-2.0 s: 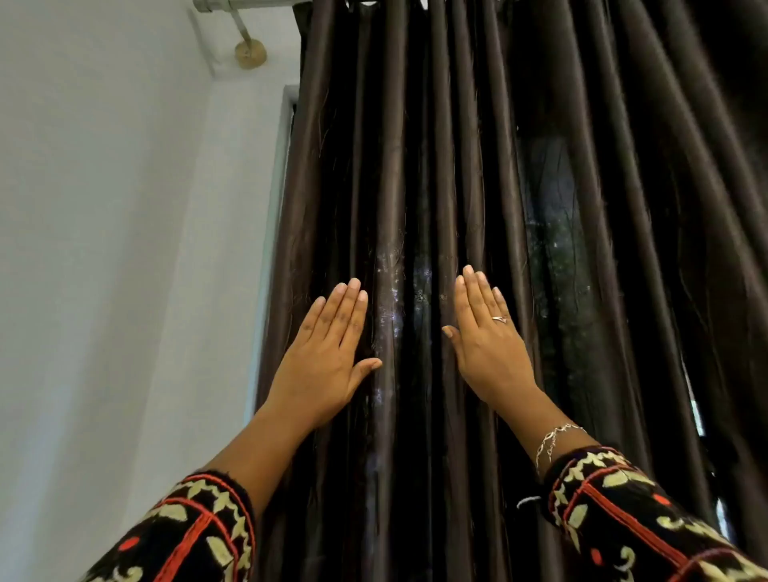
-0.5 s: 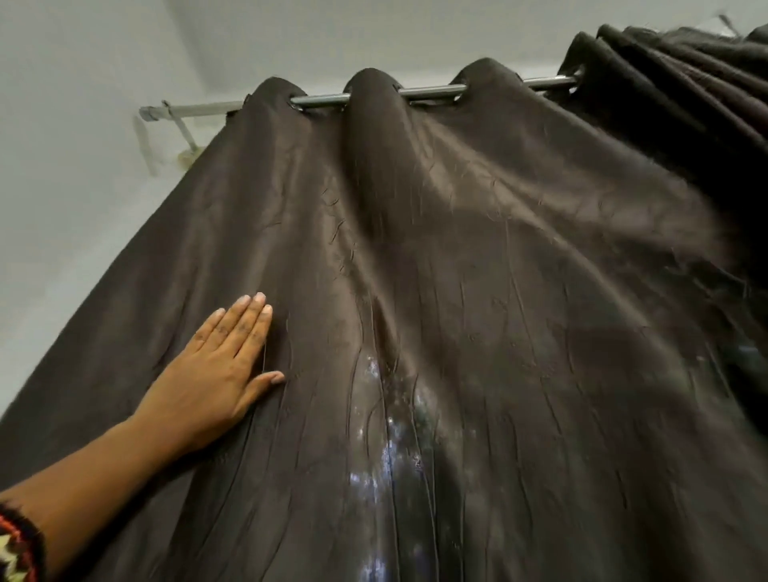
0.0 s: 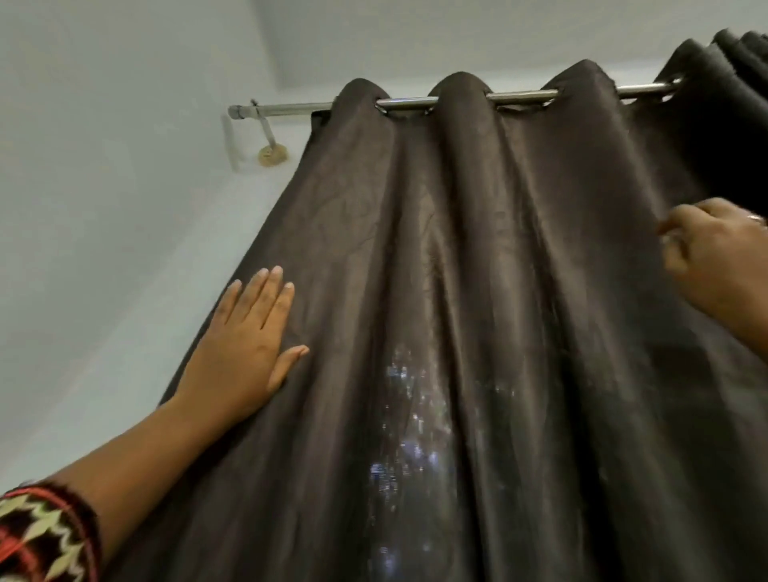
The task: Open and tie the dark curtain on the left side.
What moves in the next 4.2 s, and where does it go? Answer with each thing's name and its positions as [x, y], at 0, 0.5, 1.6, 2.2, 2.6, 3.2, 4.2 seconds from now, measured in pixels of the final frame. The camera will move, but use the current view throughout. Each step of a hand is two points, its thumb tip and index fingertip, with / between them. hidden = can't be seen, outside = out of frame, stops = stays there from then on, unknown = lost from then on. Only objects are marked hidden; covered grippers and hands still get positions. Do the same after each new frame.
dark brown eyelet curtain: [444, 348] [347, 344] [264, 307] [178, 322] [178, 334] [220, 339] [280, 377]
left hand: [314, 331]/[279, 295] [231, 414]/[234, 344] outside/[46, 304] [85, 356]/[101, 342] [102, 316]/[105, 319] [97, 325]/[96, 343] [133, 351]/[132, 368]
right hand: [678, 247]/[681, 244] [300, 210]/[310, 215] [131, 230]/[142, 228] [123, 235]/[160, 253] [263, 239]/[295, 223] [269, 256]/[287, 252] [398, 271]/[440, 258]

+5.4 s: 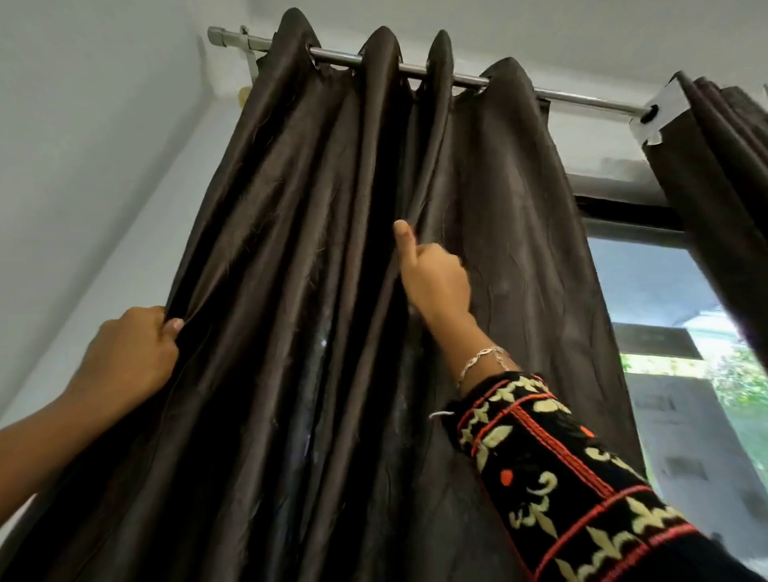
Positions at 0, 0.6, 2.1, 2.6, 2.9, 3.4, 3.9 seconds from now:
dark brown eyelet curtain: [360, 348] [390, 365] [289, 334] [338, 335] [423, 346] [638, 349] [586, 438]
left hand: [172, 317]/[167, 342] [181, 325]/[175, 343] [138, 309]/[142, 333] [219, 311]/[218, 339] [352, 323]/[350, 328] [627, 369]/[640, 375] [580, 494]/[553, 456]
right hand: [399, 225]/[405, 270] [585, 289]/[622, 302] [348, 265]/[383, 265] [447, 349]/[463, 347] [523, 350]/[536, 360] [644, 372]/[675, 387] [639, 439]/[674, 463]

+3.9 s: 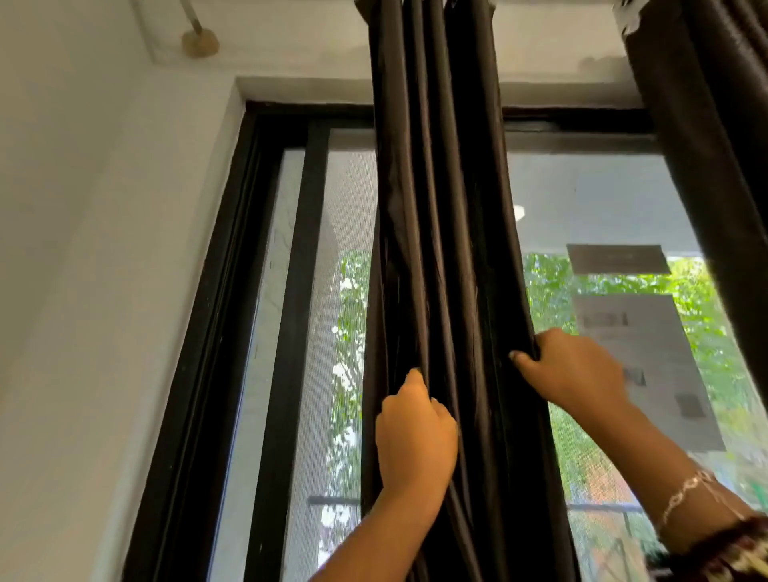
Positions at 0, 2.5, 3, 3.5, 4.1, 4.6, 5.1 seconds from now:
dark brown eyelet curtain: [456, 348] outside outside outside outside outside outside
left hand: [428, 390]/[420, 363] outside outside outside outside outside outside
right hand: [511, 347]/[537, 366] outside outside outside outside outside outside

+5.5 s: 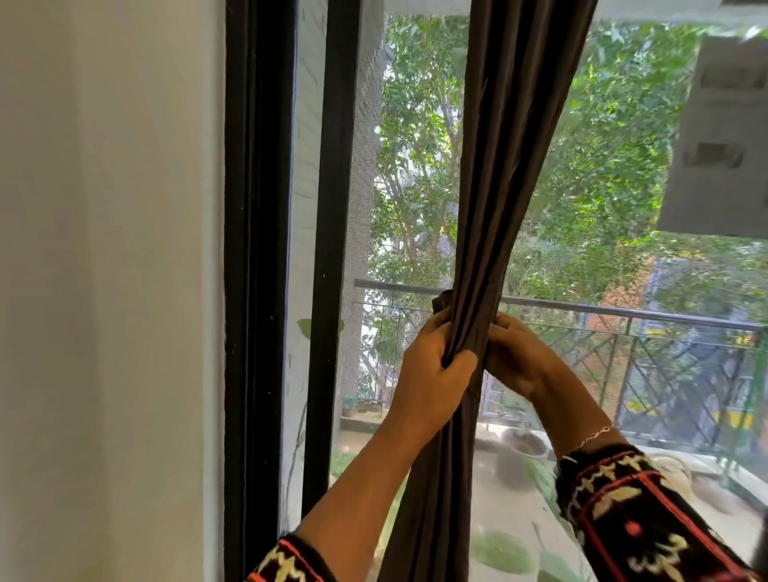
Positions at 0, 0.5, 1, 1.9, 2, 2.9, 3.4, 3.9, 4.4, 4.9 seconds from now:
dark brown eyelet curtain: [474, 312] [491, 307] [499, 308] [492, 296] [487, 298] [456, 280] [461, 286] [460, 269] [449, 267] [449, 267]
dark brown fabric tieback: [442, 302] [435, 303] [452, 302] hidden hidden [490, 297] [451, 338] [452, 335] [463, 319] [451, 309]
left hand: [477, 349]/[493, 322] [473, 348]/[474, 320] [466, 322]/[457, 317] [511, 320]/[484, 316] [513, 322]/[480, 308] [457, 302]/[440, 289] [449, 277]/[454, 305] [464, 273]/[452, 286] [448, 306]/[453, 300] [429, 305]/[440, 305]
right hand: [469, 325]/[449, 312] [499, 304]/[478, 314] [484, 336]/[475, 315] [455, 353]/[456, 319] [443, 361]/[449, 318] [486, 304]/[481, 320] [445, 321]/[432, 331] [431, 324]/[424, 337] [439, 343]/[429, 361] [476, 299]/[465, 295]

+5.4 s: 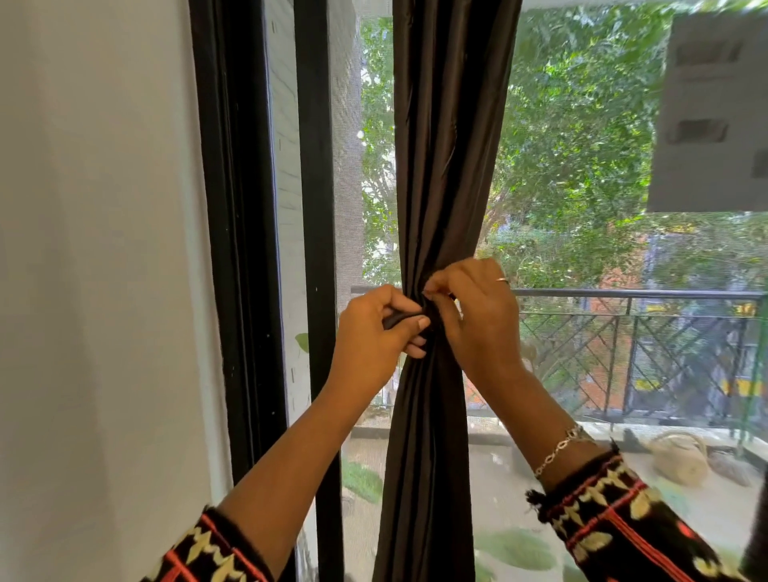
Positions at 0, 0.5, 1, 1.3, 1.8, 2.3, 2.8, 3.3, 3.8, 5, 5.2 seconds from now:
dark brown eyelet curtain: [434, 264] [434, 264] [434, 264] [434, 264] [434, 264] [434, 264] [434, 264] [473, 197] [459, 22] outside outside
dark brown fabric tieback: [420, 312] [417, 316] [418, 314] [416, 320] [421, 316] [427, 311] [155, 308] stops
left hand: [421, 319]/[420, 313] [416, 313]/[419, 313] [405, 299]/[412, 296] [403, 294]/[414, 293] [408, 300]/[421, 301] [401, 297]/[406, 289] [392, 273]/[393, 258] [473, 74]/[464, 46] outside outside [92, 31]/outside
right hand: [441, 282]/[435, 283] [438, 314]/[428, 307] [433, 314]/[419, 295] [440, 338]/[420, 322] [439, 333]/[421, 327] [451, 320]/[448, 312] [481, 299]/[476, 275] [515, 73]/[548, 31] outside outside outside

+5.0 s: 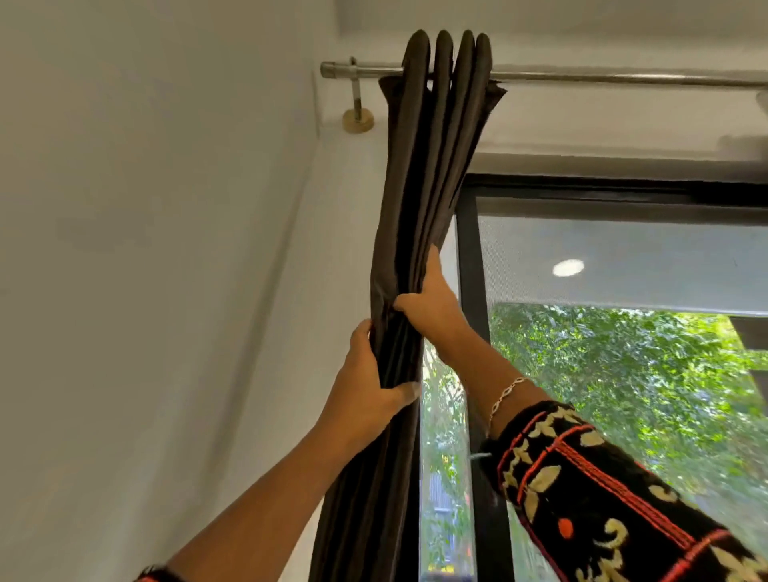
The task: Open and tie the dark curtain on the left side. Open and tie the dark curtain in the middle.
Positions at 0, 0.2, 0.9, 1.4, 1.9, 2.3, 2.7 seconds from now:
dark brown eyelet curtain: [396, 348] [420, 381] outside outside outside outside hidden
left hand: [421, 377]/[379, 310] [435, 410]/[392, 347] outside unknown
right hand: [398, 301]/[421, 241] [428, 326]/[443, 275] outside/[593, 550] outside unknown

